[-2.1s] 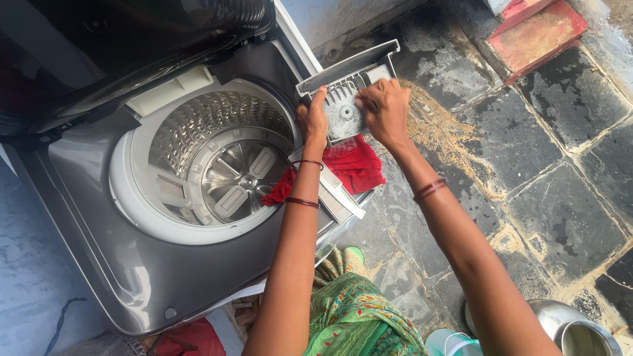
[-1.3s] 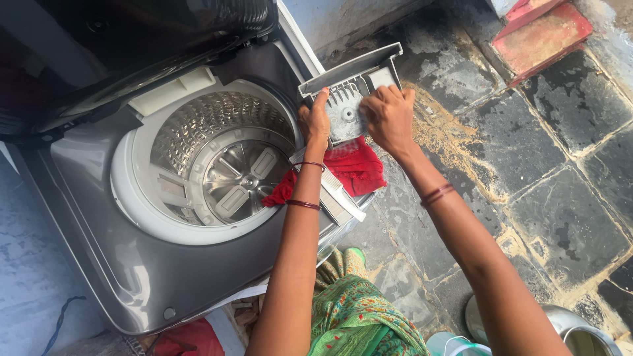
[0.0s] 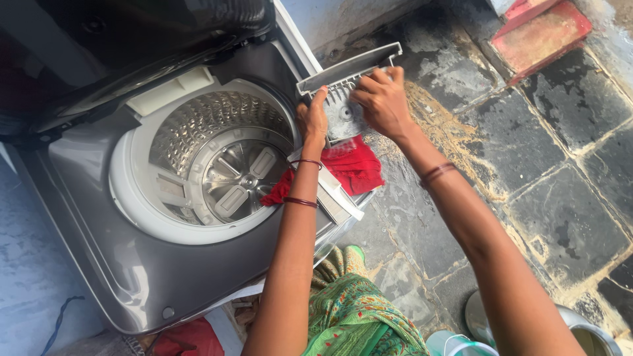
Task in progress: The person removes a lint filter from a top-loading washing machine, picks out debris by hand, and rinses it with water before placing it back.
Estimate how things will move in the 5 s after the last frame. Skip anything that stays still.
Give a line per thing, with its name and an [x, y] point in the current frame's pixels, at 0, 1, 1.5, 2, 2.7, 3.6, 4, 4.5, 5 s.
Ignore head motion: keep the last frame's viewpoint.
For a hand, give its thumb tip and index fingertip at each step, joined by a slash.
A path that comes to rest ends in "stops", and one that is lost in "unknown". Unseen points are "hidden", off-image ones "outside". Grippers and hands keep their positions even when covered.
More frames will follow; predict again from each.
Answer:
right hand: [359, 96]/[353, 101] [363, 110]/[361, 110] [360, 124]/[359, 124] [365, 112]/[370, 113] [364, 115]/[368, 116] [364, 114]/[365, 116] [357, 122]/[359, 121] stops

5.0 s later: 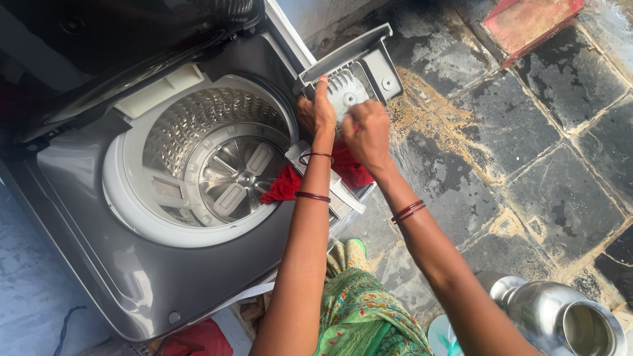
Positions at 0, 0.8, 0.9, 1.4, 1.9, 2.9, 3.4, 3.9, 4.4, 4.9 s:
grey plastic detergent drawer: [350, 78] [351, 76] [349, 74] [350, 73] [350, 75] [361, 65] [364, 84] [371, 80] [329, 55] [330, 78]
left hand: [322, 75]/[312, 95] [322, 77]/[309, 90] [321, 77]/[311, 90] [321, 74]/[312, 89] [321, 76]/[311, 90] [363, 58]/[333, 43] [358, 89]/[379, 67] [356, 83]/[367, 50] [281, 70]/[304, 62] [291, 89]/[304, 93]
right hand: [354, 113]/[357, 113] [357, 109]/[360, 107] [362, 107]/[364, 107] [354, 111]/[358, 112] [355, 112]/[358, 112] [353, 131]/[353, 131] [346, 133]/[349, 132] [345, 134]/[347, 133] [347, 133]/[349, 131] [349, 131]/[352, 129]

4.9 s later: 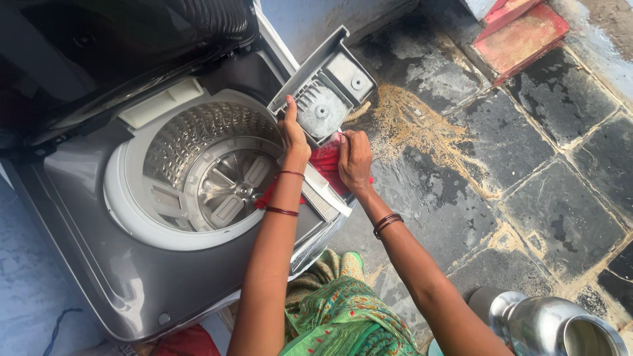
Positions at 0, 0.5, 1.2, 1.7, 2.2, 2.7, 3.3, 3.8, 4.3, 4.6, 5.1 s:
left hand: [289, 99]/[302, 103] [298, 88]/[298, 104] [299, 87]/[300, 107] [300, 88]/[299, 107] [303, 86]/[303, 104] stops
right hand: [343, 137]/[345, 135] [337, 106]/[340, 102] [327, 96]/[325, 95] [323, 93]/[318, 91] [330, 99]/[328, 99] [338, 95]/[338, 93] [334, 96]/[338, 99] [331, 98]/[334, 100] [325, 101]/[329, 102] stops

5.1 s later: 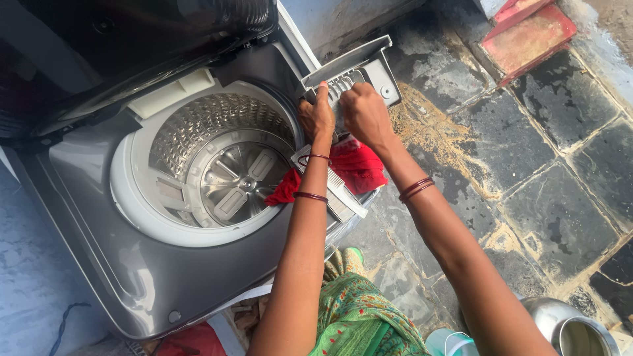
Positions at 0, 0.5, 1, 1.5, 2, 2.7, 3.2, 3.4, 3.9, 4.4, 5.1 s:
right hand: [348, 102]/[349, 102] [355, 94]/[350, 92] [357, 95]/[347, 92] [353, 95]/[345, 91] [356, 102]/[349, 99] [355, 104]/[348, 95] [355, 96]/[349, 92] [355, 95]/[348, 91] [357, 93]/[354, 95] [351, 89]/[350, 89] [351, 93]/[344, 80]

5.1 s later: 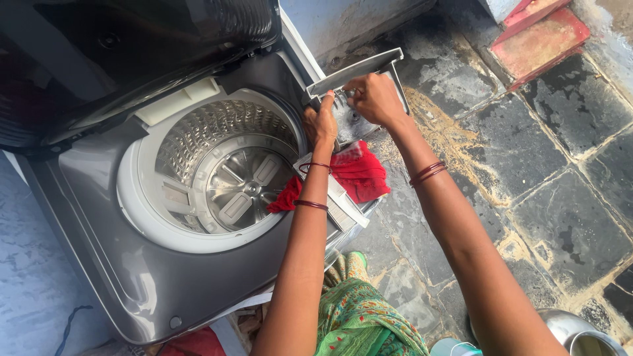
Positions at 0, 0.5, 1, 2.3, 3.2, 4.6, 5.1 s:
right hand: [354, 98]/[347, 86] [370, 94]/[364, 88] [358, 100]/[356, 95] [359, 104]/[354, 100] [357, 98]/[351, 92] [352, 105]/[349, 97] [363, 96]/[348, 86]

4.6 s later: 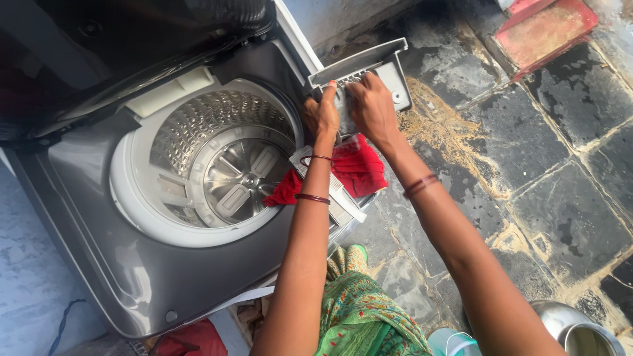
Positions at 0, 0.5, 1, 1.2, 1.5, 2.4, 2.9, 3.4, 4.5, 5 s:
right hand: [353, 98]/[350, 90] [364, 88]/[349, 78] [364, 92]/[351, 81] [363, 88]/[347, 80] [367, 72]/[367, 71] [362, 95]/[362, 98] [362, 92]/[361, 93] [361, 87]/[364, 91] [368, 86]/[370, 88] [373, 79]/[374, 81]

